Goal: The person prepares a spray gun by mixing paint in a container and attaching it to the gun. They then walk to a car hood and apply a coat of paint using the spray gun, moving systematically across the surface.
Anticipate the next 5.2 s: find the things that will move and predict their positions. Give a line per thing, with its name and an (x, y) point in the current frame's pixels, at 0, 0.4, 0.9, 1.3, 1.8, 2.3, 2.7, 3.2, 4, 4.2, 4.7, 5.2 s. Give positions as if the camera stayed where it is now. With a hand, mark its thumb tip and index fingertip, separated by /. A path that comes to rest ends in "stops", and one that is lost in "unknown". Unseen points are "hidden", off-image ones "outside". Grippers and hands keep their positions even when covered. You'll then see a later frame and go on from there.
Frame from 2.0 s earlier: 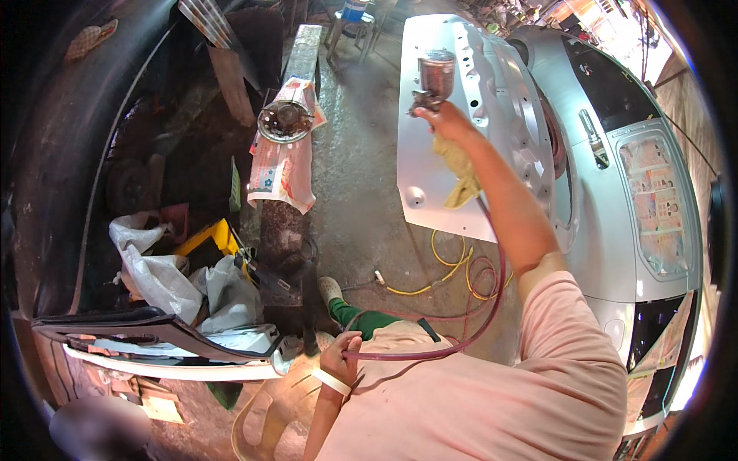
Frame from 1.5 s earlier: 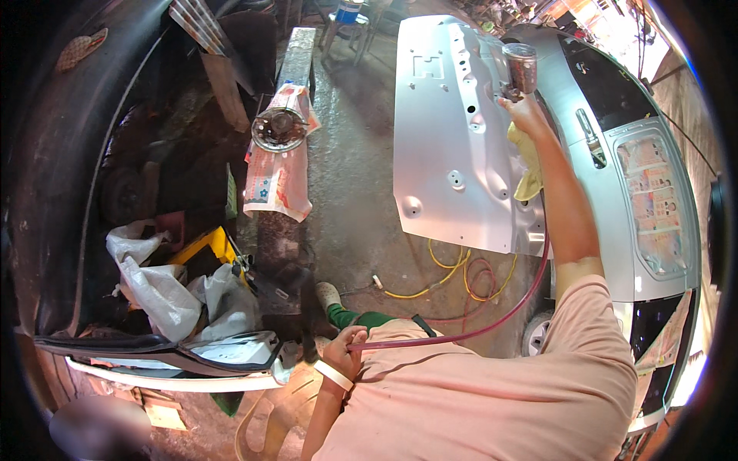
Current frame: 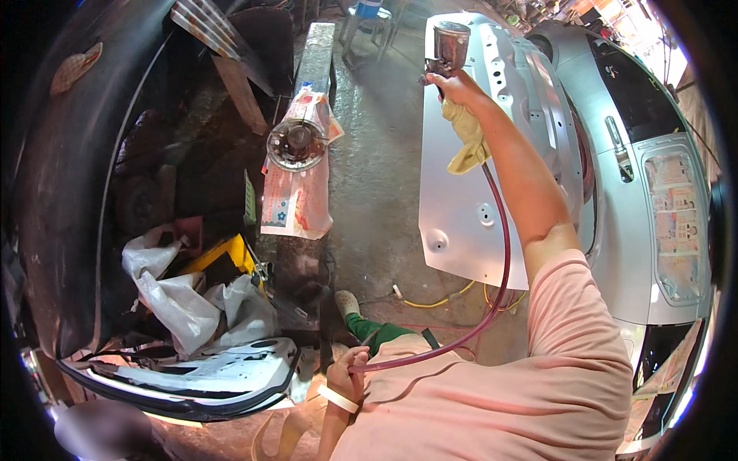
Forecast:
metal spray gun with cup and yellow rag: (446, 61) (532, 56) (471, 46) (483, 40) (521, 31) (448, 21) (564, 77) (623, 344) (572, 415) (576, 411) (606, 351) (627, 282)
red air hose: (487, 319) (524, 297) (501, 280) (509, 271) (508, 244) (486, 254) (530, 352) (493, 425) (485, 352) (486, 364) (534, 339) (556, 304)
left hand: (365, 354)/(365, 351) (385, 340)/(384, 340) (375, 344)/(373, 342) (381, 335)/(382, 333) (388, 333)/(389, 325) (385, 347)/(385, 342) (402, 374)/(399, 371) (435, 389)/(424, 386) (455, 381)/(444, 380) (475, 365)/(464, 357) (523, 342)/(510, 342) (551, 315)/(539, 318)
right hand: (431, 79)/(436, 83) (514, 70)/(520, 72) (455, 62)/(462, 64) (469, 54)/(474, 57) (503, 42)/(513, 45) (433, 35)/(438, 35) (554, 90)/(548, 93) (600, 366)/(603, 356) (564, 421)/(567, 414) (570, 415)/(572, 409) (600, 358)/(602, 353) (625, 289)/(623, 284)

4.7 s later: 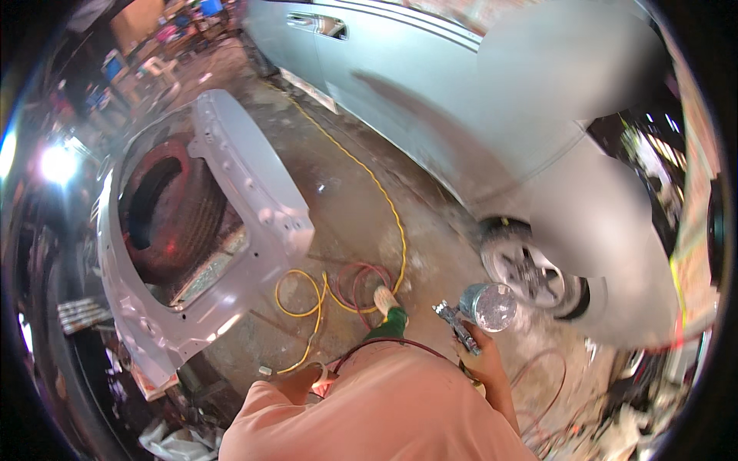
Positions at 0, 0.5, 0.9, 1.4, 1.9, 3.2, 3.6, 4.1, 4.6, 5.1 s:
metal spray gun with cup and yellow rag: (473, 316) (419, 149) (362, 64) (296, 42) (249, 40) (151, 90) (123, 117) (99, 156) (64, 196) (67, 236)
red air hose: (386, 340) (386, 274) (361, 192) (319, 143) (300, 125) hidden hidden hidden (134, 180) (112, 191)
left hand: (344, 370)/(335, 374) (365, 308)/(360, 319) (363, 242)/(360, 256) (330, 173)/(331, 186) (303, 146)/(308, 158) unknown
right hand: (456, 346)/(462, 326) (414, 171)/(411, 163) (364, 79)/(359, 76) (297, 52)/(295, 53) (253, 44)/(251, 47) (159, 86)/(157, 91) (132, 111)/(129, 116) (106, 147)/(106, 153) (69, 190)/(72, 193) (71, 231)/(75, 234)

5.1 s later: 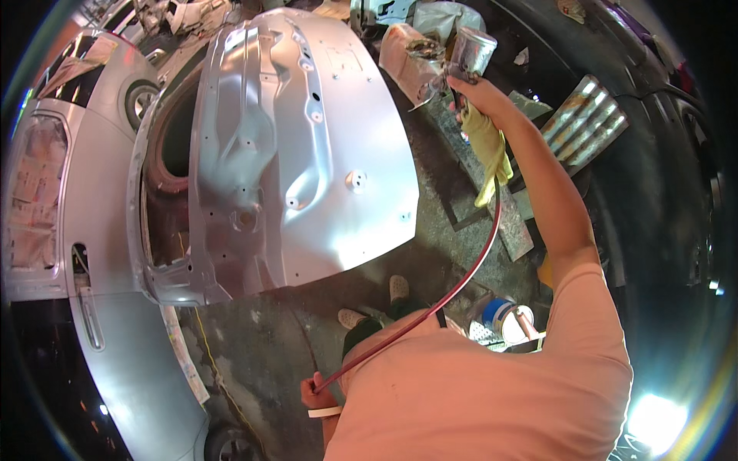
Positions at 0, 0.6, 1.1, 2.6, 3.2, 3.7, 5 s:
metal spray gun with cup and yellow rag: (466, 67) (452, 59) (374, 39) (456, 100) (401, 117) (412, 218) (446, 231)
red air hose: (444, 300) (428, 284) (422, 295) (446, 325) (425, 349) (374, 395) (407, 408)
left hand: (315, 375)/(317, 385) (325, 378)/(331, 386) (311, 382)/(323, 388) (313, 371)/(319, 378) (301, 368)/(302, 376) (376, 339)/(389, 325) (406, 348)/(412, 336)
right hand: (448, 80)/(449, 93) (429, 74)/(435, 78) (361, 58)/(370, 68) (440, 121)/(440, 123) (389, 156)/(392, 157) (390, 255)/(394, 240) (422, 269)/(419, 254)

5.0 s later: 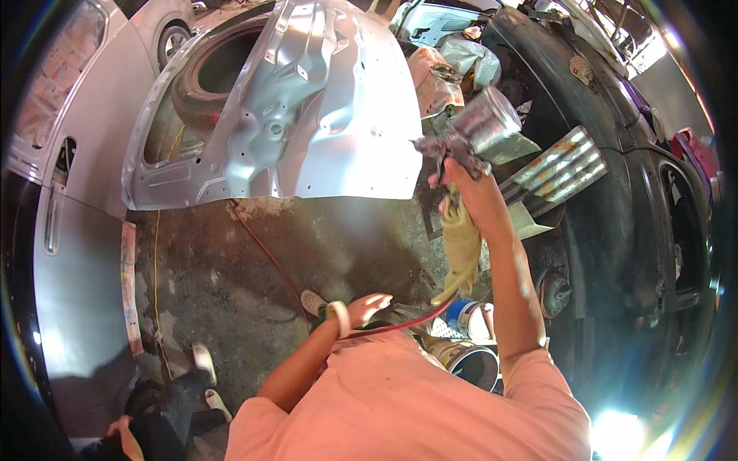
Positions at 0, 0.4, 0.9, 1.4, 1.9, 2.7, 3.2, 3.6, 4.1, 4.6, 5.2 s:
metal spray gun with cup and yellow rag: (468, 138) (433, 93) (492, 141) (426, 131) (482, 174) (410, 192) (487, 224) (503, 269) (515, 267) (515, 174) (460, 75)
red air hose: (404, 324) (396, 297) (420, 301) (397, 332) (395, 335) (367, 353) (366, 347) (350, 329) (376, 296) (405, 259) (449, 215)
left hand: (384, 301)/(388, 297) (331, 340)/(324, 335) (333, 352)/(325, 342) (314, 365)/(304, 354) (310, 370)/(300, 359) (299, 374)/(290, 364) (291, 367)/(285, 357) (286, 367)/(281, 362) (305, 315)/(298, 312) (336, 284)/(328, 287) (419, 268)/(410, 271)
right hand: (449, 160)/(441, 162) (416, 118)/(414, 125) (472, 150)/(471, 154) (409, 162)/(409, 166) (459, 185)/(457, 186) (391, 227)/(393, 220) (464, 235)/(461, 236) (480, 279)/(478, 273) (493, 274)/(492, 273) (500, 185)/(496, 186) (462, 90)/(457, 91)

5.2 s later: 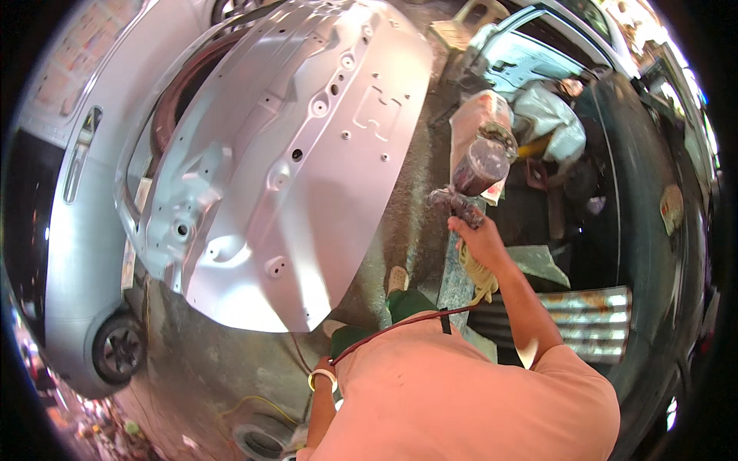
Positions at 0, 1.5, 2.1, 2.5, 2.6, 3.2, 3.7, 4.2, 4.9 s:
metal spray gun with cup and yellow rag: (469, 187) (458, 102) (462, 11) outside outside (370, 95) (305, 285) (368, 313) (397, 183)
red air hose: (404, 323) (455, 262) (476, 168) (467, 156) (464, 162) (450, 266) (416, 319) (405, 337) (427, 291)
left hand: (334, 362)/(329, 358) (416, 315)/(408, 314) (459, 238)/(456, 240) (463, 241)/(462, 239) (454, 254)/(451, 253) (399, 347)/(395, 341) (373, 376)/(373, 373) (370, 382)/(364, 379) (384, 344)/(379, 341)
right hand: (452, 219)/(454, 209) (459, 134)/(459, 124) (455, 23)/(455, 26) (424, 11)/(425, 13) (419, 14)/(420, 17) (367, 141)/(373, 131) (331, 332)/(326, 304) (378, 357)/(379, 329) (414, 229)/(413, 210)

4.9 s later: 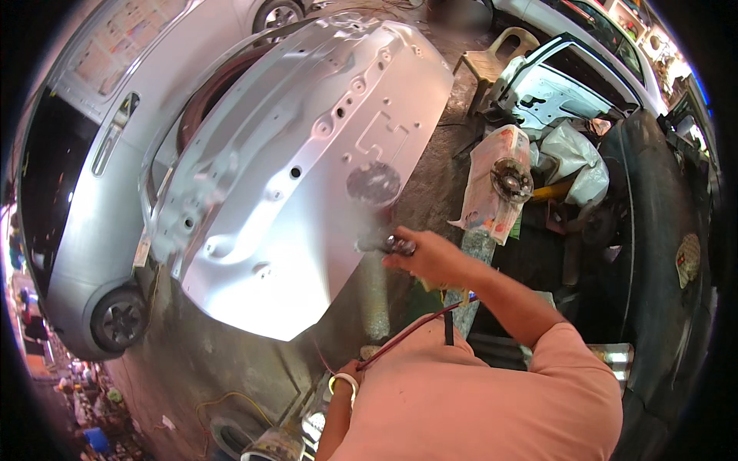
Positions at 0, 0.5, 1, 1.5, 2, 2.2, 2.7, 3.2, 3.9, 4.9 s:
metal spray gun with cup and yellow rag: (378, 213) (470, 55) (492, 45) outside outside outside (414, 71) (168, 377) (107, 318) (98, 221)
red air hose: (417, 324) (489, 226) (494, 189) (459, 166) (464, 155) (480, 178) (408, 326) (312, 385) (216, 401) (123, 301)
left hand: (364, 369)/(360, 365) (449, 276)/(444, 278) (453, 250)/(448, 256) (455, 246)/(451, 252) (457, 249)/(453, 254) (453, 262)/(450, 266) (389, 346)/(383, 343) (262, 396)/(263, 388) (182, 387)/(183, 385) (108, 281)/(109, 282)
right hand: (387, 261)/(393, 242) (471, 75)/(472, 71) (477, 52)/(481, 60) (429, 8)/(432, 17) (421, 8)/(430, 13) (441, 12)/(449, 16) (428, 79)/(417, 85) (197, 414)/(193, 391) (113, 347)/(119, 333) (97, 238)/(105, 229)

